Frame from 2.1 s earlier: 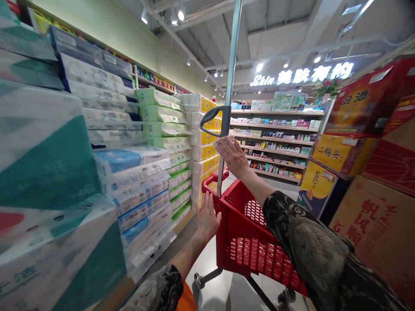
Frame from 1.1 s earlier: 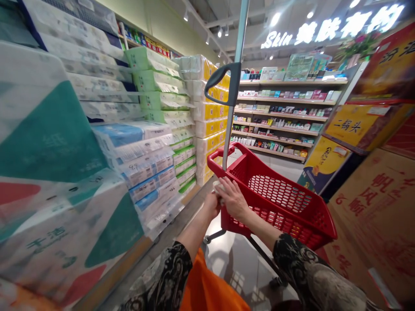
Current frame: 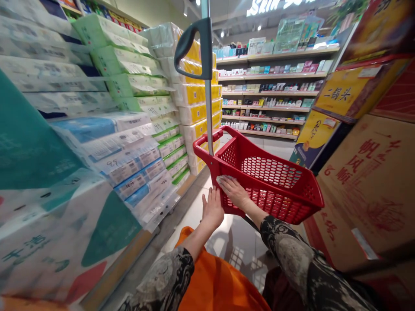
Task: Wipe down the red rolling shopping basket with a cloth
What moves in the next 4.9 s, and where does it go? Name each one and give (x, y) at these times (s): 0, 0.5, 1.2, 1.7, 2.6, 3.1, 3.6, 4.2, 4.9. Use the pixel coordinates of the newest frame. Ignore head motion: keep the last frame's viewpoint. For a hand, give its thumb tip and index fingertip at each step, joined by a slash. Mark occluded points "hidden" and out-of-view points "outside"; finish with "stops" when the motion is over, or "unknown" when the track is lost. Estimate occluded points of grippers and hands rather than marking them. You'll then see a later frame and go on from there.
red rolling shopping basket: (259, 180) (255, 178) (251, 180) (250, 177) (252, 175) (254, 175) stops
small white cloth: (222, 181) (243, 183) (275, 212) (292, 218) (264, 182) (250, 179) (234, 170) (211, 157) (234, 166)
left hand: (218, 207)/(218, 189) (235, 217)/(236, 197) (261, 230)/(266, 208) (273, 232)/(279, 213) (249, 213)/(250, 194) (239, 208)/(240, 190) (229, 201)/(227, 185) (214, 199)/(212, 181) (220, 198)/(219, 181)
right hand: (227, 190)/(218, 184) (247, 195)/(238, 187) (277, 220)/(268, 209) (297, 229)/(286, 215) (266, 198)/(257, 190) (253, 192)/(245, 183) (239, 184)/(230, 176) (215, 170)/(207, 163) (237, 179)/(229, 170)

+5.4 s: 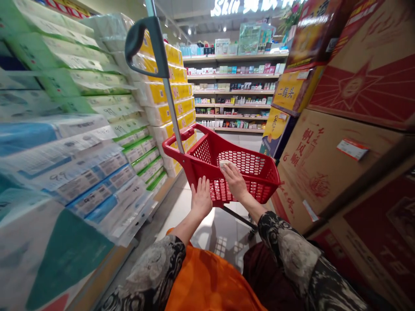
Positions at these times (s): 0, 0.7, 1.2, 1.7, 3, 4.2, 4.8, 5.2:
red rolling shopping basket: (225, 168) (224, 171) (223, 170) (224, 167) (232, 170) (234, 167) (231, 165) (231, 162)
small white cloth: (224, 165) (248, 195) (260, 200) (239, 170) (216, 162) (210, 156) (207, 156) (213, 171)
left hand: (209, 197)/(208, 180) (236, 206)/(239, 190) (238, 201)/(241, 185) (212, 178)/(213, 166) (210, 174)/(212, 162) (188, 161)/(190, 151) (195, 161)/(195, 156) (198, 166)/(201, 152)
right hand: (228, 179)/(219, 171) (250, 203)/(242, 196) (266, 206)/(256, 195) (244, 180)/(238, 170) (223, 172)/(216, 162) (213, 163)/(205, 153) (213, 172)/(205, 161) (219, 185)/(211, 174)

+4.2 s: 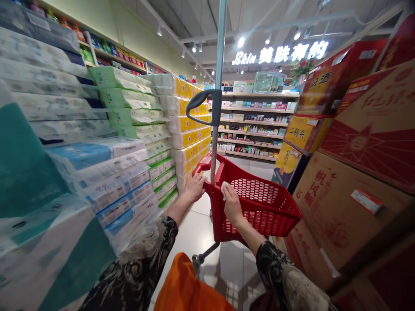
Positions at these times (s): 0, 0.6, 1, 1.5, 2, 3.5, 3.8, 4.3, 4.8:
small white cloth: (225, 187) (223, 186) (226, 201) (228, 187) (252, 193) (256, 184) (273, 189) (274, 190) (272, 193)
left hand: (205, 188)/(207, 178) (211, 189)/(211, 184) (214, 194)/(218, 182) (219, 200)/(219, 183) (247, 205)/(240, 194) (241, 203)/(242, 185) (227, 195)/(229, 179) (224, 197)/(229, 183) (230, 204)/(231, 185)
right hand: (228, 194)/(221, 183) (226, 202)/(220, 190) (231, 216)/(225, 203) (233, 200)/(225, 188) (255, 202)/(247, 190) (261, 195)/(253, 183) (273, 203)/(266, 190) (272, 205)/(263, 190) (265, 201)/(263, 188)

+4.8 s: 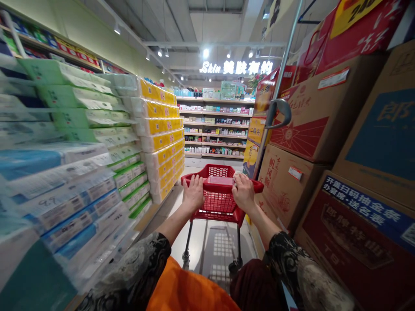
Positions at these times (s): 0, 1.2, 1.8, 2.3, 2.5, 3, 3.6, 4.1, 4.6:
red rolling shopping basket: (218, 193) (222, 195) (224, 195) (225, 193) (227, 193) (223, 194) stops
small white cloth: (237, 177) (239, 175) (241, 176) (231, 180) (230, 183) (232, 183) (243, 183) (234, 182) (226, 172)
left hand: (204, 194)/(203, 177) (200, 195)/(199, 178) (201, 195)/(200, 179) (229, 180)/(228, 172) (228, 185)/(227, 176) (227, 186)/(230, 176) (239, 187)/(242, 180) (231, 188)/(234, 176) (227, 180)/(229, 167)
right hand: (232, 184)/(229, 175) (236, 185)/(236, 176) (241, 185)/(239, 175) (227, 192)/(224, 177) (240, 189)/(239, 177) (244, 193)/(242, 183) (247, 185)/(246, 173) (238, 185)/(234, 176) (229, 179)/(228, 168)

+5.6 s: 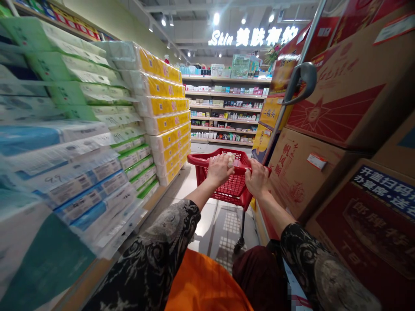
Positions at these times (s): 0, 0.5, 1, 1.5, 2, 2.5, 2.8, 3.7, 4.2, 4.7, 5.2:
red rolling shopping basket: (226, 179) (226, 177) (225, 180) (222, 180) (222, 180) (225, 179) (226, 177) (223, 180) (220, 184) stops
small white cloth: (230, 157) (219, 155) (213, 160) (206, 164) (215, 173) (213, 152) (233, 171) (226, 168) (235, 174) (230, 174) (256, 170)
left hand: (233, 168)/(232, 156) (221, 160)/(220, 155) (218, 165)/(216, 162) (208, 168)/(209, 164) (210, 167)/(210, 166) (211, 162)/(217, 150) (232, 175)/(233, 169) (227, 174)/(230, 171) (239, 177)/(242, 174) (235, 177)/(238, 175) (245, 172)/(246, 168)
right hand: (248, 169)/(247, 159) (241, 171)/(240, 163) (248, 175)/(245, 169) (247, 170)/(245, 164) (234, 173)/(230, 168) (233, 173)/(230, 166) (238, 175)/(234, 167) (252, 177)/(246, 174) (269, 177)/(268, 165) (263, 177)/(263, 164) (259, 176)/(256, 162)

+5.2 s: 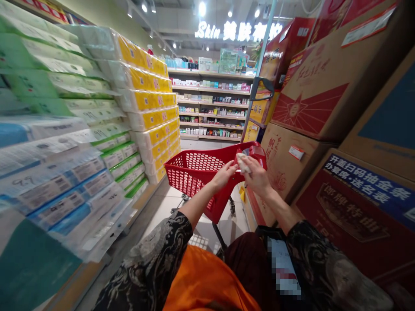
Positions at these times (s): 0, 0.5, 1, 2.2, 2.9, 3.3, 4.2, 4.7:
small white cloth: (243, 162) (235, 167) (236, 173) (219, 172) (199, 174) (180, 176) (227, 167) (228, 167)
left hand: (233, 164)/(234, 161) (219, 182)/(218, 168) (208, 190)/(206, 173) (192, 194)/(194, 178) (174, 190)/(172, 178) (169, 196)/(166, 183) (195, 190)/(197, 175) (194, 191)/(195, 177)
right hand: (246, 168)/(243, 155) (234, 174)/(231, 168) (236, 172)/(235, 167) (218, 176)/(217, 171) (198, 181)/(197, 175) (179, 181)/(179, 175) (225, 173)/(224, 168) (229, 172)/(227, 167)

